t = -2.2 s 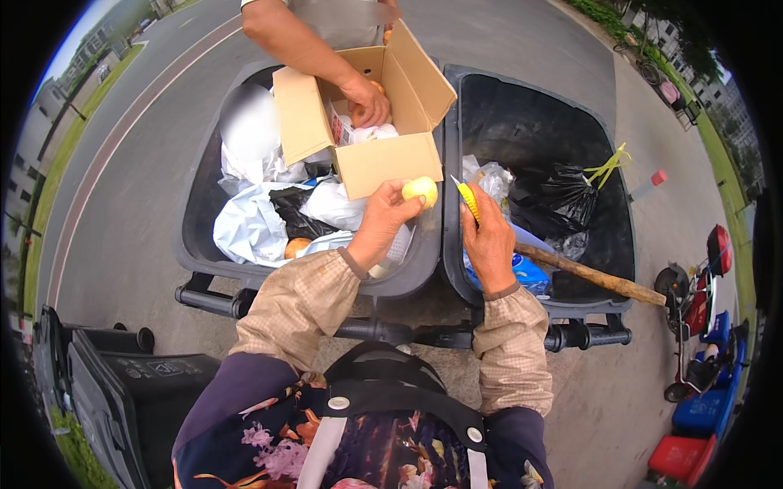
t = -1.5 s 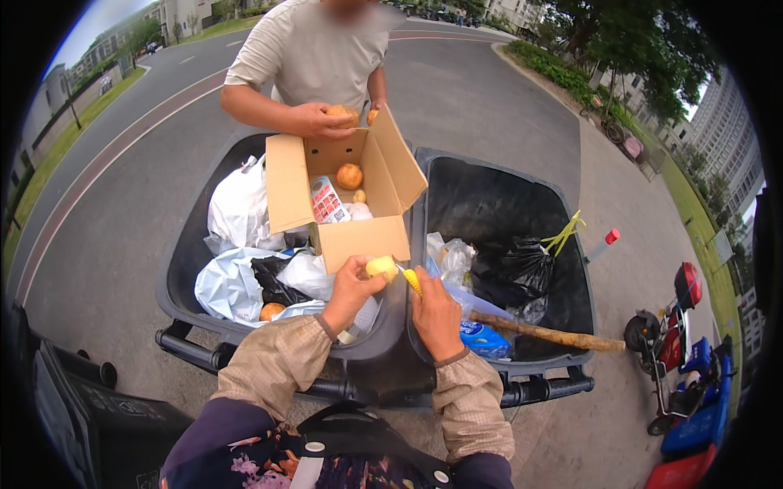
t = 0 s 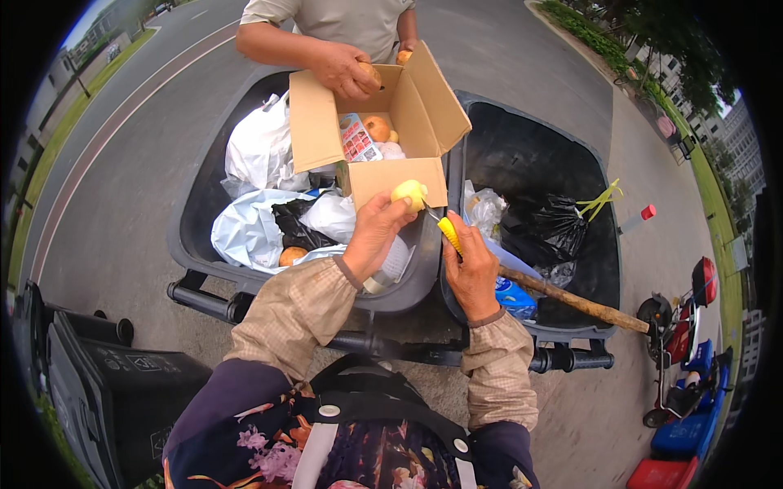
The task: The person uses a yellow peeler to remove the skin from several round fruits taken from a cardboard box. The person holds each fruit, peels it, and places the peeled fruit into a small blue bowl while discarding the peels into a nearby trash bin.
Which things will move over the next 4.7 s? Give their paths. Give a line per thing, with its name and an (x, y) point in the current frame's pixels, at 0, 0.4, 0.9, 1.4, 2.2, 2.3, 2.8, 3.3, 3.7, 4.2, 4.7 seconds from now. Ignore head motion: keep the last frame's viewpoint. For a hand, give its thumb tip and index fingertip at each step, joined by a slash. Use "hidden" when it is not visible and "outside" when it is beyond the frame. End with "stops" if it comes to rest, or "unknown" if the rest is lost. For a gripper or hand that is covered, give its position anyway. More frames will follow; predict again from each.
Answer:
yellow utility knife: (448, 230) (447, 229) (447, 230) (449, 232) (446, 230) (445, 229) (449, 231) (483, 223) (479, 221) (442, 229) (450, 227)
partly peeled yellow fruit: (410, 196) (416, 201) (411, 197) (418, 202) (414, 206) (414, 209) (419, 215) (429, 207) (433, 208) (413, 185) (420, 192)
left hand: (405, 199)/(412, 190) (409, 206)/(417, 197) (403, 200)/(412, 193) (411, 207)/(419, 198) (418, 216)/(412, 198) (420, 219)/(412, 201) (424, 225)/(415, 205) (422, 211)/(427, 194) (419, 208)/(431, 199) (409, 197)/(408, 182) (419, 198)/(417, 191)
right hand: (448, 243)/(453, 213) (450, 242)/(456, 212) (449, 243)/(452, 212) (451, 243)/(456, 212) (452, 246)/(454, 213) (451, 246)/(454, 215) (443, 242)/(445, 230) (473, 220)/(470, 214) (469, 224)/(464, 214) (437, 239)/(448, 217) (450, 237)/(457, 214)

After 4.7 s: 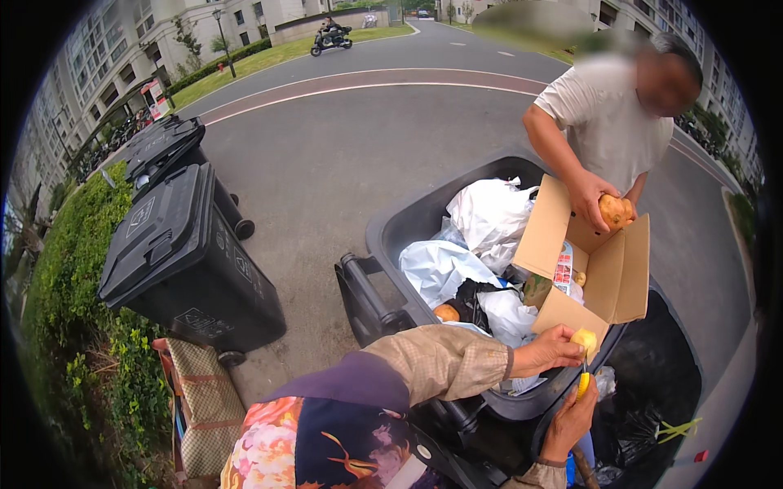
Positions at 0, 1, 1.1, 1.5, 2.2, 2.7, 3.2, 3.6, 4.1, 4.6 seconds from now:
yellow utility knife: (584, 383) (581, 382) (581, 382) (592, 387) (599, 392) (589, 384) (598, 381) (596, 383) (596, 385) hidden
partly peeled yellow fruit: (584, 342) (579, 345) (579, 347) (579, 339) (580, 352) (584, 355) outside outside outside (635, 449)
left hand: (582, 346)/(581, 339) (573, 355)/(576, 336) (573, 355)/(576, 338) (574, 340)/(578, 335) (574, 352)/(579, 345) (577, 356)/(586, 344) outside/(615, 454) outside outside/(632, 468) (628, 445)/(650, 412)

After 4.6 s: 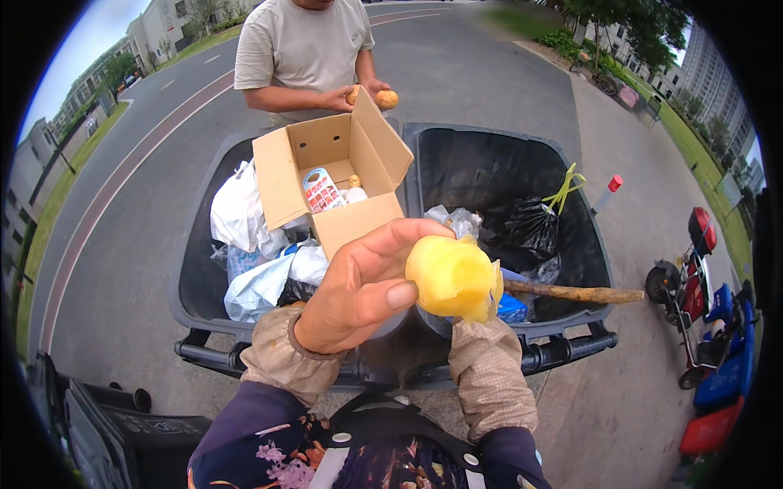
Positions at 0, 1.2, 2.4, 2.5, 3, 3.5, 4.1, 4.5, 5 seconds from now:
yellow utility knife: hidden (431, 246) (420, 251) (408, 254) (411, 259) (413, 262) (422, 262) (422, 264) (427, 267)
partly peeled yellow fruit: (453, 276) (428, 450) (305, 337) (437, 201) hidden hidden hidden hidden hidden
printed paper card: (322, 191) (322, 191) (322, 191) (322, 191) (322, 191) (322, 191) (322, 191) (327, 200) (338, 183)
left hand: (411, 292)/(442, 231) (380, 474)/(452, 445) (319, 379)/(300, 288) (414, 284)/(406, 237) (450, 376)/(459, 360) (369, 347)/(380, 332) (372, 346)/(383, 332) (315, 188)/(328, 177) (324, 182)/(327, 170)
right hand: (431, 252)/(436, 247) (428, 253)/(435, 245) (418, 262)/(423, 251) (410, 268)/(415, 258) (411, 267)/(416, 258) (414, 272)/(418, 260) (419, 269)/(423, 257) (420, 270)/(423, 258) (426, 273)/(429, 261)

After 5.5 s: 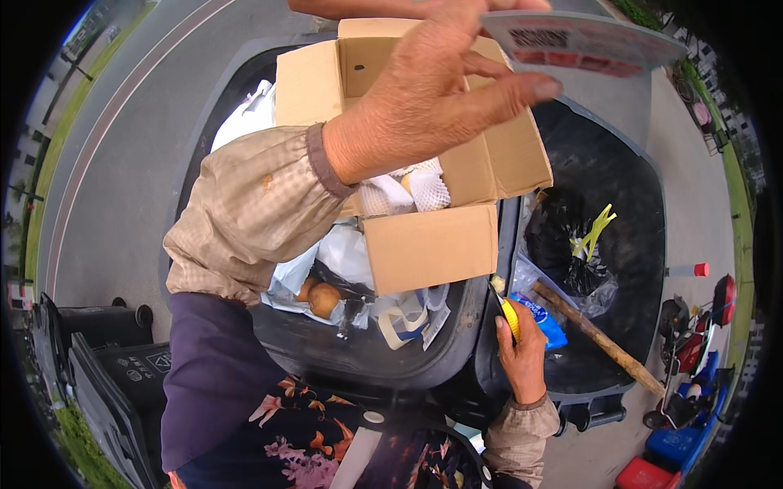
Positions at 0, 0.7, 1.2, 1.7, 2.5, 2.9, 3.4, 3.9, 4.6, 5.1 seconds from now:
yellow utility knife: (508, 314) (553, 285) (543, 299) (533, 300) (526, 301) (526, 297) (526, 296) (522, 290) stops
printed paper card: (577, 44) hidden hidden hidden hidden hidden (535, 185) stops
white foam fruit net: hidden hidden (499, 219) (454, 295) stops
white foam fruit net: (427, 187) (419, 174) (564, 147) hidden hidden hidden hidden hidden hidden hidden
white foam fruit net: hidden hidden (352, 129) (352, 129) (352, 129) (413, 140) (412, 136) (400, 101) (406, 104) (407, 114)
left hand: (524, 78)/(518, 21) (418, 157)/(422, 152) (560, 169)/(563, 122) (371, 222)/(390, 217) (394, 137)/(400, 131) (394, 168)/(396, 137) (387, 149)/(386, 134) (388, 112)/(390, 109) (402, 90)/(402, 94) (380, 145)/(404, 125)
right hand: (499, 319)/(507, 302) (539, 293)/(536, 280) (533, 294)/(532, 291) (521, 302)/(524, 295) (516, 301)/(523, 290) (516, 297)/(522, 286) (518, 298)/(524, 285) (515, 292)/(523, 279) (512, 296)/(521, 281) (509, 296)/(518, 281)

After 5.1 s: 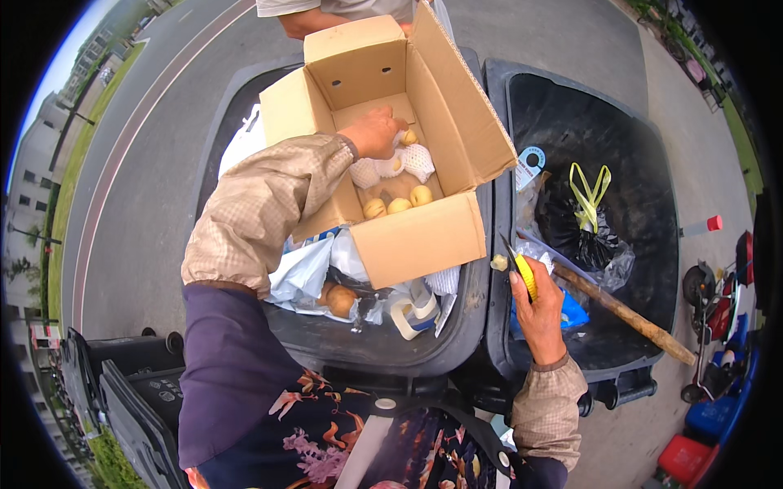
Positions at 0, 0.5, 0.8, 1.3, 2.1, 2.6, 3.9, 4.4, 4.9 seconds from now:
white foam fruit net: (397, 113) (400, 121) (398, 113) (392, 114) (535, 222) hidden hidden hidden hidden
white foam fruit net: (417, 161) (417, 161) (417, 161) (417, 161) (417, 161) (417, 140) (388, 126) (391, 106) (379, 120)
round yellow fruit: hidden hidden hidden hidden hidden hidden (372, 167) (372, 167) (384, 149)
left hand: (379, 146)/(400, 124) (401, 127)/(403, 113) (388, 132)/(396, 108) (383, 137)/(389, 118) (435, 147)/(433, 141) (414, 127)/(420, 119) (404, 129)/(397, 112) (408, 108)/(387, 89) (369, 181)/(388, 161)

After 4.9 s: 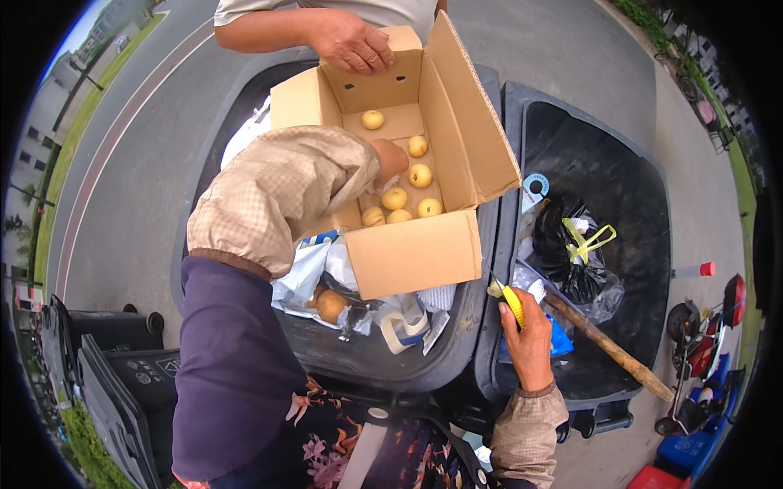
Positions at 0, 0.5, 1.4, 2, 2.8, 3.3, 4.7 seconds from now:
yellow utility knife: (511, 302) (509, 297) (526, 297) (547, 306) (578, 311) (570, 323) (595, 318)
white foam fruit net: (392, 130) (376, 147) (383, 170) (460, 313) (516, 319) (515, 333) hidden
round yellow fruit: (393, 159) (415, 138) (441, 155) (516, 317) (560, 322) (556, 328) (586, 307)
left hand: (373, 189)/(394, 171) (410, 129)/(403, 119) (430, 148)/(425, 153) (509, 275)/(496, 279) (542, 296)/(545, 290) (539, 311)/(540, 299) (542, 372)/(531, 363)
right hand: (504, 307)/(514, 290) (503, 305)/(513, 289) (510, 301)/(524, 286) (540, 311)/(527, 283) (574, 318)/(568, 293) (557, 329)/(556, 290) (606, 299)/(588, 285)

